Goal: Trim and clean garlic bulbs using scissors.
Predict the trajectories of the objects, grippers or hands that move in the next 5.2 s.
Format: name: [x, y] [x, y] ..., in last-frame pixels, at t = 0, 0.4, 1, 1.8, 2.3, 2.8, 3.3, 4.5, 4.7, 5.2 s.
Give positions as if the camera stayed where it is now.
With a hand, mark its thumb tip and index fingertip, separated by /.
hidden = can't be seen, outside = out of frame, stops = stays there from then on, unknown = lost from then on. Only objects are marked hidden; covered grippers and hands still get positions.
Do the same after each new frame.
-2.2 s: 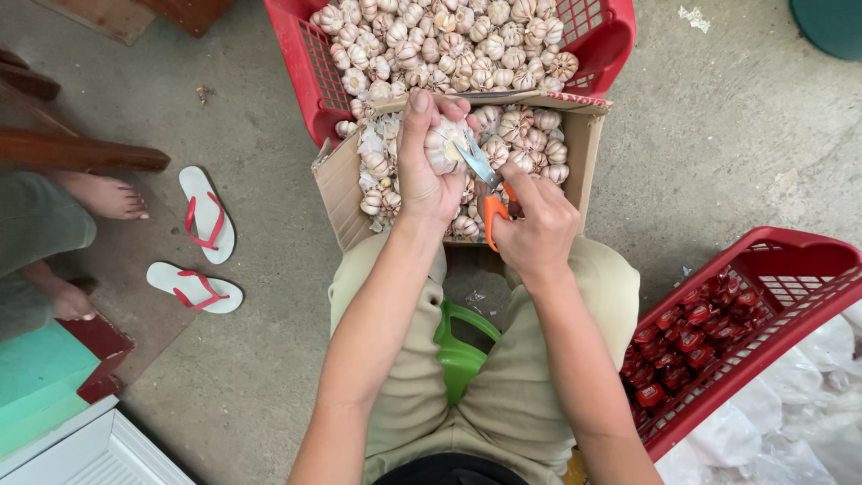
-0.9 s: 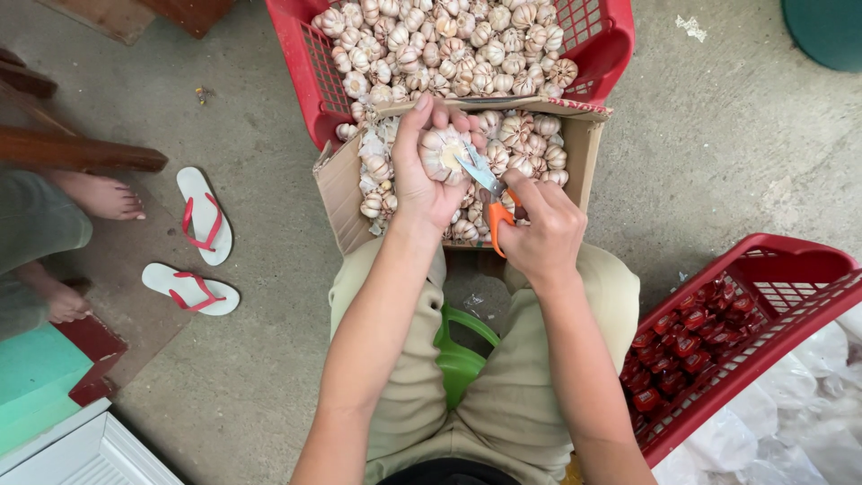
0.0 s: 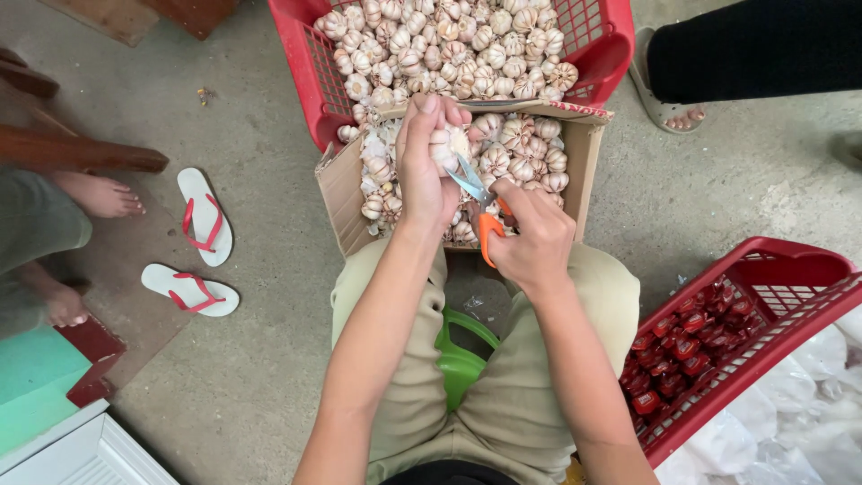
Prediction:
orange-handled scissors: [485, 203] [492, 203] [515, 186] [500, 191] [496, 199] [500, 195] [508, 189] [506, 172] [508, 151] [522, 95]
large pink-streaked garlic bulb: [448, 148] [454, 153] [462, 120] [463, 129] [461, 134] [468, 135] [473, 136] [454, 123] [458, 100] [474, 35]
left hand: [430, 102]/[439, 125] [442, 110]/[451, 124] [443, 121]/[445, 89] [441, 109]/[460, 104] [439, 135]/[447, 113] [453, 146]/[451, 117] [463, 153]/[459, 123] [444, 77]/[455, 89] [440, 59]/[461, 67] [463, 9]/outside
right hand: [482, 205]/[498, 186] [479, 204]/[499, 188] [490, 191]/[512, 174] [486, 194]/[509, 175] [476, 204]/[500, 183] [480, 200]/[507, 177] [488, 193]/[515, 177] [516, 189]/[518, 160] [515, 169]/[521, 139] [523, 119]/[536, 90]

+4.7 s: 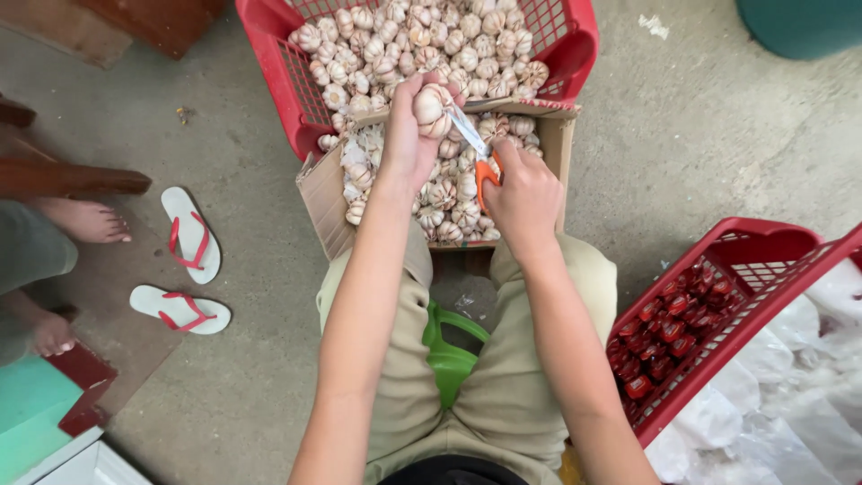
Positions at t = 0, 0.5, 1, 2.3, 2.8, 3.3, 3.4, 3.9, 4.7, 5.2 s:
orange-handled scissors: [483, 156] [493, 102] [495, 107] [492, 112] [493, 111] [504, 115] [503, 116] [497, 109] [490, 110] [491, 113]
large pink-streaked garlic bulb: [432, 110] [443, 48] [439, 58] [432, 60] [431, 62] [435, 64] [437, 64] [438, 63] [423, 72] [421, 63]
left hand: [412, 73]/[433, 79] [430, 24]/[447, 10] [426, 32]/[442, 25] [427, 41]/[438, 28] [425, 38]/[433, 28] [422, 46]/[436, 34] [427, 41]/[443, 30] [431, 40]/[445, 30] [411, 45]/[423, 36] [404, 41]/[421, 26]
right hand: [492, 173]/[495, 144] [496, 125]/[506, 97] [500, 128]/[507, 88] [498, 132]/[507, 94] [493, 130]/[511, 91] [507, 137]/[518, 97] [510, 139]/[518, 95] [503, 132]/[513, 83] [496, 130]/[505, 97] [487, 134]/[505, 95]

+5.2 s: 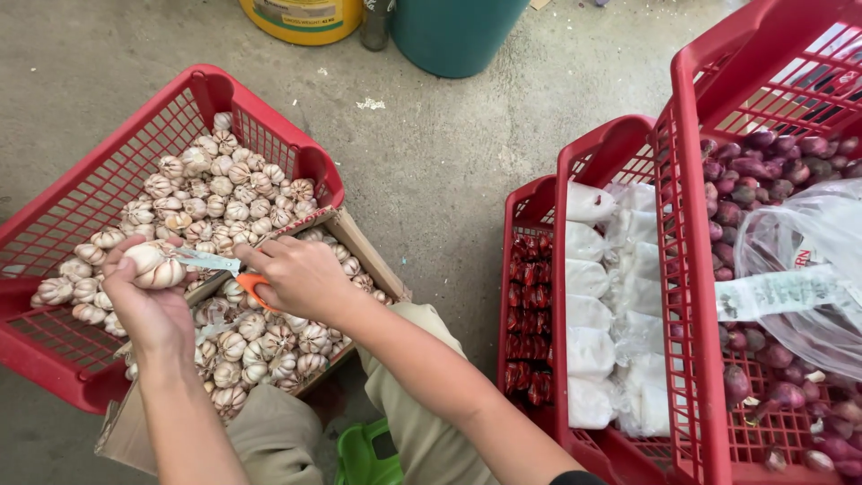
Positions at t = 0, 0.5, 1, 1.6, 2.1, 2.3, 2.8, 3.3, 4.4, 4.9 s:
orange-handled scissors: [238, 269] [234, 270] [254, 259] [258, 259] [261, 261] [260, 259] [260, 260] [266, 263] [234, 293] [228, 300]
large pink-streaked garlic bulb: [154, 265] [146, 262] [175, 253] [181, 248] [178, 251] [180, 251] [184, 251] [186, 252] [177, 269] [175, 271]
left hand: [119, 261]/[133, 238] [100, 254]/[143, 233] [131, 245]/[172, 226] [144, 240]/[181, 223] [139, 242]/[177, 224] [142, 242]/[178, 223] [147, 243]/[184, 224] [148, 244]/[189, 225] [145, 260]/[138, 248] [138, 266]/[130, 256]
right hand: [249, 285]/[239, 250] [248, 282]/[235, 251] [277, 270]/[248, 240] [282, 270]/[250, 238] [280, 270]/[252, 240] [280, 269]/[252, 241] [280, 270]/[256, 242] [290, 268]/[260, 249] [232, 315]/[236, 282] [228, 314]/[224, 282]

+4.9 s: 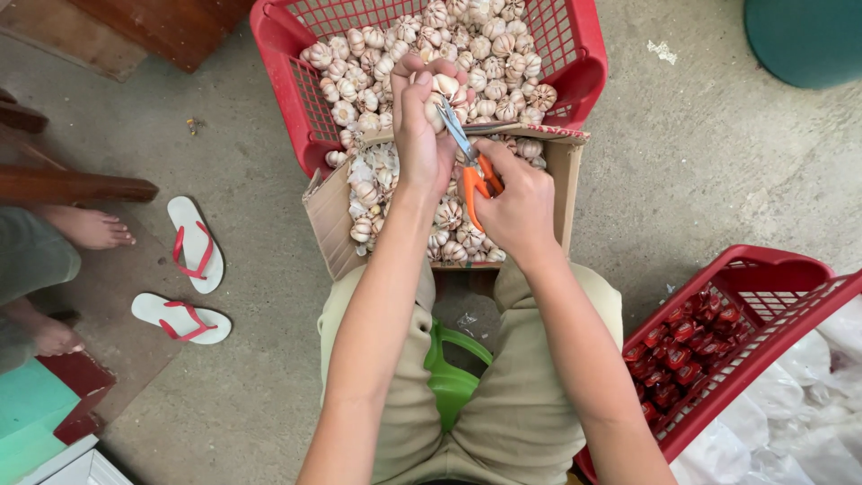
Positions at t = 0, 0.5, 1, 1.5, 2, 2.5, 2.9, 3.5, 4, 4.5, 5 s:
orange-handled scissors: [471, 160] [464, 175] [471, 167] [534, 158] [528, 150] [558, 119] [567, 112] [580, 112] [540, 128] [481, 145] [479, 141]
large pink-streaked garlic bulb: [446, 102] [432, 108] [443, 110] [448, 160] [380, 50] hidden hidden hidden hidden hidden hidden
white garlic bulb: hidden hidden hidden hidden hidden hidden hidden hidden [467, 126] [440, 106] [440, 112]
left hand: [426, 77]/[423, 63] [412, 86]/[403, 71] [427, 86]/[418, 72] [461, 161]/[460, 139] [410, 59]/[402, 51] [401, 193]/[403, 191] [410, 201]/[413, 167] [460, 193]/[495, 182] [486, 126]/[486, 118] [425, 99]/[435, 71] [422, 96]/[437, 67]
right hand: [461, 172]/[480, 142] [451, 195]/[466, 164] [452, 181]/[458, 166] [543, 175]/[547, 153] [540, 170]/[538, 136] [553, 154]/[564, 104] [547, 123]/[567, 105] [558, 125]/[579, 106] [509, 144]/[538, 120] [468, 165]/[487, 131] [492, 153]/[492, 124]

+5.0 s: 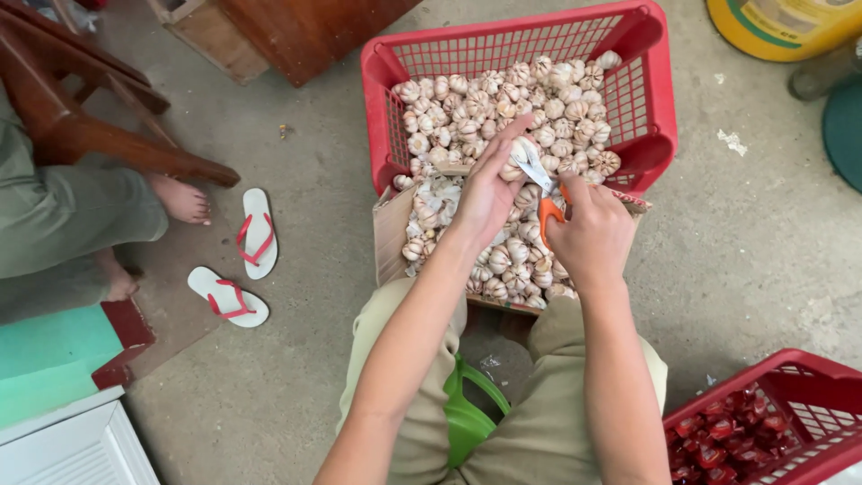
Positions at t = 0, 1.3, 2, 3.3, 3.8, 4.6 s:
white garlic bulb: [517, 159] [506, 165] [499, 151] [499, 163] [493, 153] [488, 162]
left hand: [505, 143]/[524, 120] [498, 145]/[511, 138] [501, 136]/[507, 124] [489, 146]/[501, 137] [486, 137]/[475, 129] [492, 143]/[477, 136]
right hand: [558, 204]/[564, 178] [530, 203]/[555, 188] [540, 198]/[567, 185] [532, 207]/[556, 192] [519, 212]/[549, 191] [525, 209]/[552, 190]

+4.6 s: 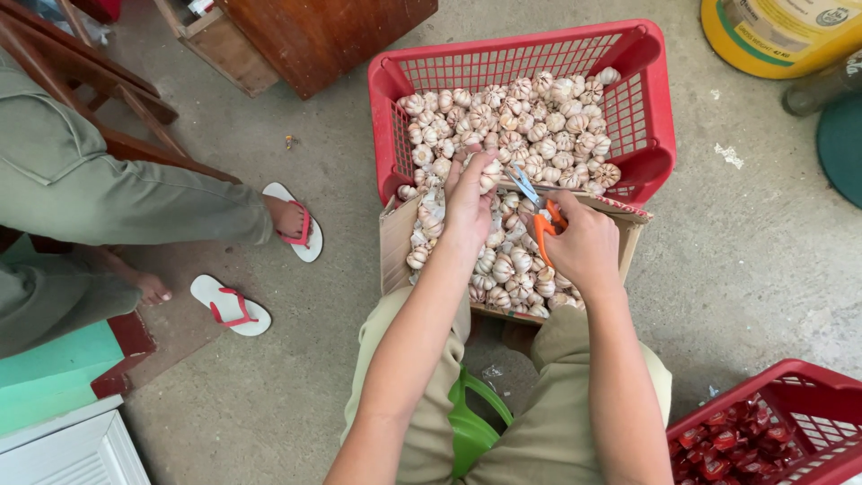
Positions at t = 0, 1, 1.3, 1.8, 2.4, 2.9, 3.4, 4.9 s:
orange-handled scissors: [539, 206] [539, 207] [532, 212] [527, 210] [528, 215] [527, 217] [529, 218] [522, 222]
left hand: [490, 154]/[476, 147] [481, 151]/[488, 151] [476, 154]/[487, 148] [481, 155]/[486, 147] [473, 154]/[478, 145] [472, 153]/[475, 145] [475, 154]/[478, 147] [462, 156]/[472, 157]
right hand: [523, 219]/[550, 200] [523, 220]/[549, 201] [520, 228]/[540, 204] [528, 225]/[542, 200] [532, 226]/[536, 203] [534, 229]/[533, 203] [538, 231]/[535, 204] [530, 231]/[528, 211]

